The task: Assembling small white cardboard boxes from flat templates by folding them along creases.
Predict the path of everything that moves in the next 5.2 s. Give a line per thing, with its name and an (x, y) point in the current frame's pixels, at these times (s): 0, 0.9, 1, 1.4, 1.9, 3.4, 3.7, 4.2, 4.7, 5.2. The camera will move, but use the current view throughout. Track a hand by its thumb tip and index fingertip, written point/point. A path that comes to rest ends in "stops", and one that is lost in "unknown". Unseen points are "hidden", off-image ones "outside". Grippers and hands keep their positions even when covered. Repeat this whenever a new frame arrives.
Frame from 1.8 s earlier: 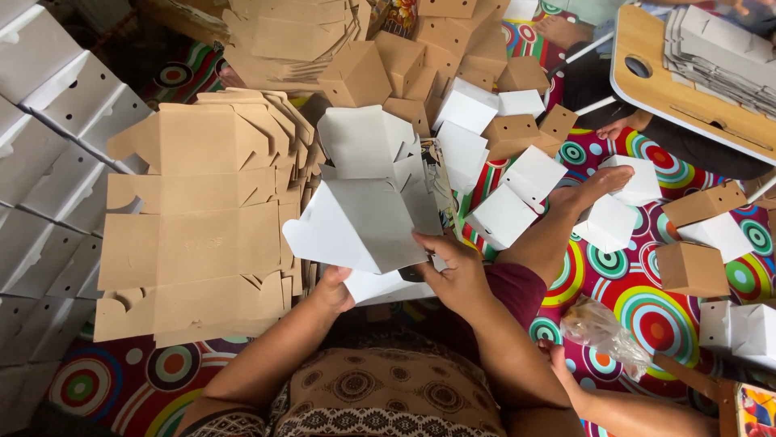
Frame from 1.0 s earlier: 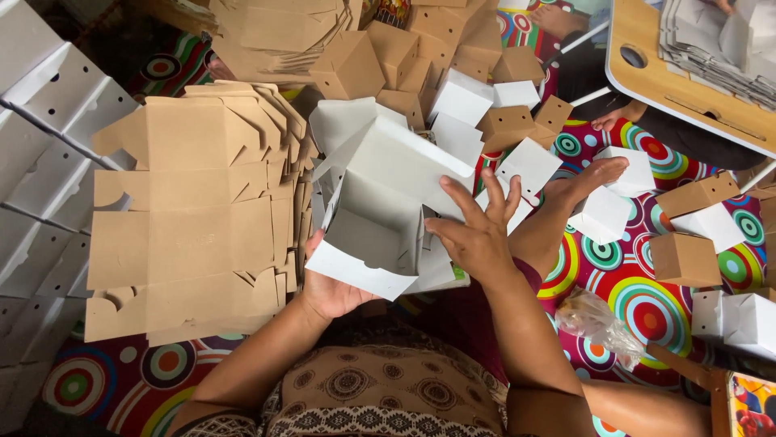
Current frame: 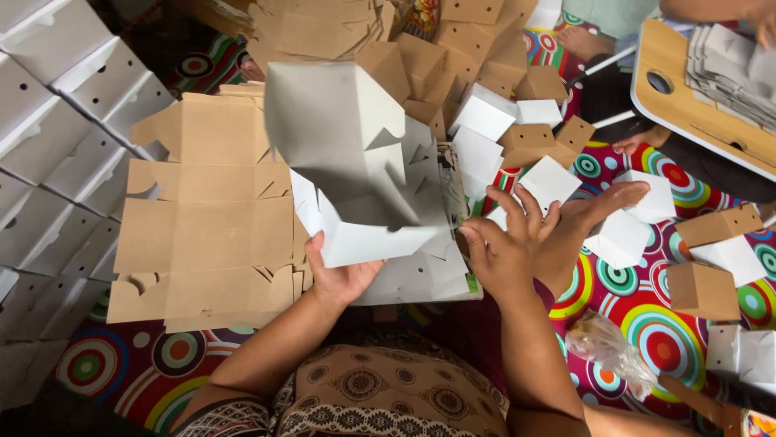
white cardboard box: (352, 170) (384, 198) (391, 198) (388, 199) (391, 192) (395, 194) (395, 193) (389, 139) stops
white cardboard box: (507, 221) (507, 221) (507, 221) (507, 221) (507, 221) (515, 210) (513, 209) (529, 175) (430, 227) (419, 203)
left hand: (319, 233)/(362, 212) (397, 261)/(408, 238) (387, 250)/(397, 237) (386, 235)/(386, 243) (384, 232)/(388, 235) (414, 280)/(404, 229) (414, 279)/(403, 228) (426, 269)/(385, 182) (393, 262)/(385, 214) (372, 226)/(385, 210)
right hand: (460, 221)/(464, 226) (408, 241)/(406, 246) (413, 239)/(412, 241) (405, 243)/(408, 250) (429, 247)/(425, 245) (501, 226)/(509, 218) (501, 227)/(506, 226) (555, 207)/(556, 210) (497, 236)/(500, 234) (470, 236)/(469, 240)

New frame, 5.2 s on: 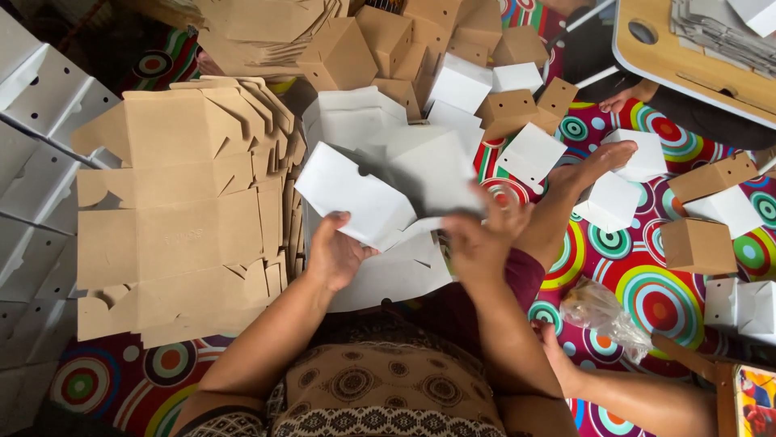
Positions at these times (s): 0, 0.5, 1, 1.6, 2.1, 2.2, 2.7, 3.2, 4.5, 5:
white cardboard box: (388, 188) (395, 190) (384, 187) (372, 180) (382, 167) (385, 149) (350, 184) (369, 200) (369, 175) (356, 178)
white cardboard box: hidden hidden hidden hidden hidden hidden hidden hidden (549, 175) (440, 190)
left hand: (344, 216)/(360, 199) (335, 213)/(365, 200) (320, 214)/(350, 198) (342, 245)/(347, 206) (388, 259)/(297, 222) (385, 269)/(335, 246) (351, 227)/(356, 229) (338, 182)/(342, 190) (306, 183)/(317, 130) (344, 188)/(329, 142)
right hand: (445, 217)/(444, 221) (421, 228)/(424, 233) (422, 236)/(428, 240) (418, 241)/(425, 248) (385, 224)/(382, 214) (383, 221)/(378, 220) (404, 231)/(402, 233) (426, 276)/(423, 280) (513, 185)/(608, 134) (456, 227)/(470, 195)

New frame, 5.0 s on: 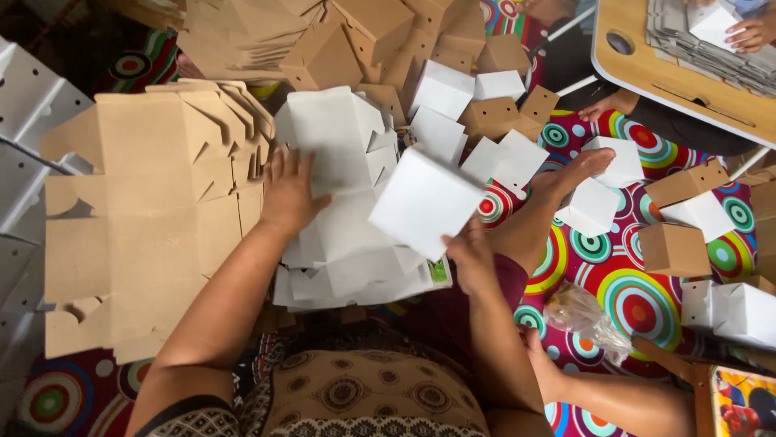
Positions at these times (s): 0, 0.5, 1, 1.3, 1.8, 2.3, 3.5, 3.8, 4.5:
white cardboard box: (339, 194) (322, 162) stops
white cardboard box: (426, 203) (417, 215) (340, 220) (345, 225) (351, 238) (364, 228) (331, 195) (338, 229) (363, 234)
left hand: (328, 199)/(312, 153) (373, 266)/(320, 172) (303, 244)/(329, 208) (297, 225)/(353, 216) (336, 254)/(362, 237) (313, 234)/(344, 231) (295, 244)/(327, 212) (333, 266)/(316, 219) (364, 271)/(294, 216)
right hand: (442, 241)/(456, 207) (416, 277)/(465, 229) (401, 269)/(398, 234) (392, 265)/(387, 252) (403, 253)/(395, 240) (445, 222)/(489, 196) (426, 235)/(427, 220) (367, 254)/(371, 252) (407, 244)/(403, 241)

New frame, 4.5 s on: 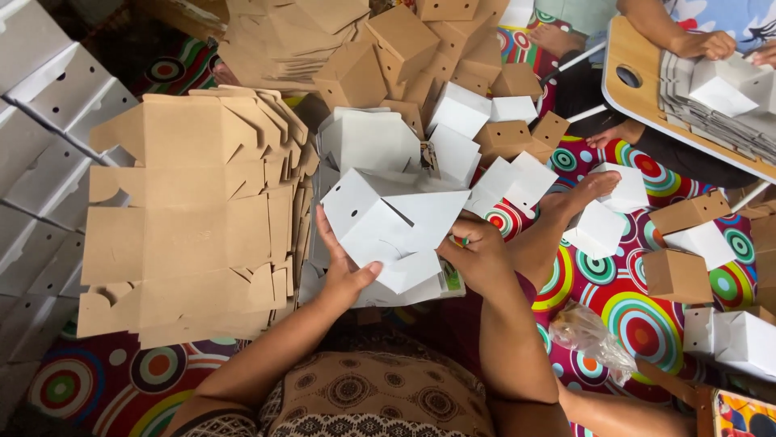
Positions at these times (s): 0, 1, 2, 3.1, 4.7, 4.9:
white cardboard box: (390, 225) (400, 209) (374, 178) (376, 168) stops
white cardboard box: (455, 154) (455, 154) (455, 154) (455, 154) (463, 139) (484, 123)
clear crumpled plastic bag: (589, 339) (589, 339) (589, 339) (572, 198) (311, 12) (311, 12)
left hand: (386, 263)/(319, 206) (393, 266)/(338, 194) (383, 248)/(381, 208) (379, 318)/(389, 269) (365, 285)/(373, 242) (356, 233)/(357, 196)
right hand: (429, 238)/(425, 235) (439, 241)/(426, 229) (374, 310)/(366, 290) (620, 175)/(614, 161) (455, 181)/(479, 131) (468, 187)/(511, 133)

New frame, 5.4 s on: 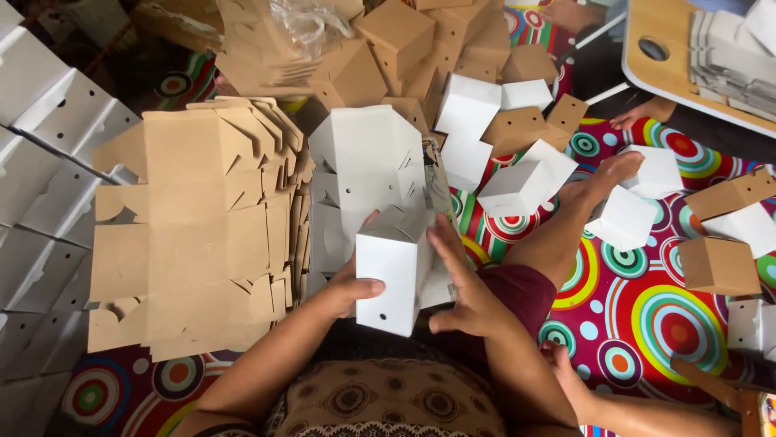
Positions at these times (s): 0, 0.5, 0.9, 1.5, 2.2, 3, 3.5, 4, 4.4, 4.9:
white cardboard box: (393, 269) (402, 239) (394, 252) (377, 213) (395, 215) (388, 208) (350, 188) (335, 169) (350, 185) (364, 182)
left hand: (373, 290)/(388, 241) (399, 289)/(368, 213) (362, 251)/(345, 210) (363, 234)/(351, 217) (348, 221)/(372, 221) (351, 244)/(366, 228) (372, 256)/(292, 220) (377, 254)/(380, 231) (353, 233)/(358, 233) (384, 238)/(387, 218)
right hand: (416, 336)/(424, 230) (453, 264)/(455, 240) (477, 238)/(487, 227) (420, 250)/(426, 252) (442, 246)/(448, 238) (407, 257)/(415, 250) (427, 244)/(428, 234) (382, 236)/(381, 238) (399, 245)/(400, 246) (416, 245)/(415, 250)

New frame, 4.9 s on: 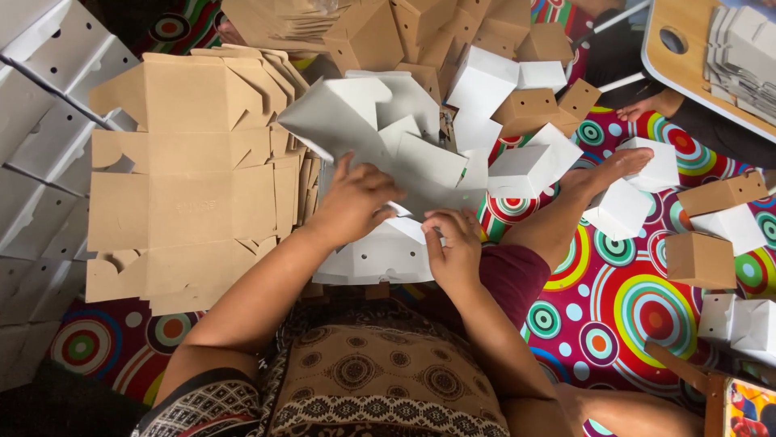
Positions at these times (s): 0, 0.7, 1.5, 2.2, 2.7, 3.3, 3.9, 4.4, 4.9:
white cardboard box: (386, 152) (414, 164) (384, 112) stops
white cardboard box: (520, 172) (520, 172) (546, 176) (426, 211) (391, 221) (412, 210) (393, 191) (399, 187) (381, 180)
left hand: (392, 214)/(398, 194) (343, 178)/(350, 179) (394, 257)/(391, 206) (379, 236)/(387, 185) (388, 242)/(357, 161) (406, 257)/(379, 177) (373, 194)/(344, 170) (356, 190)/(369, 190) (330, 192)/(355, 186)
right hand: (425, 224)/(424, 228) (384, 270)/(377, 267) (525, 201)/(571, 197) (470, 223)/(450, 209) (421, 245)/(432, 210) (452, 229)/(443, 218) (410, 241)/(416, 238) (428, 230)/(435, 224) (440, 231)/(448, 226)

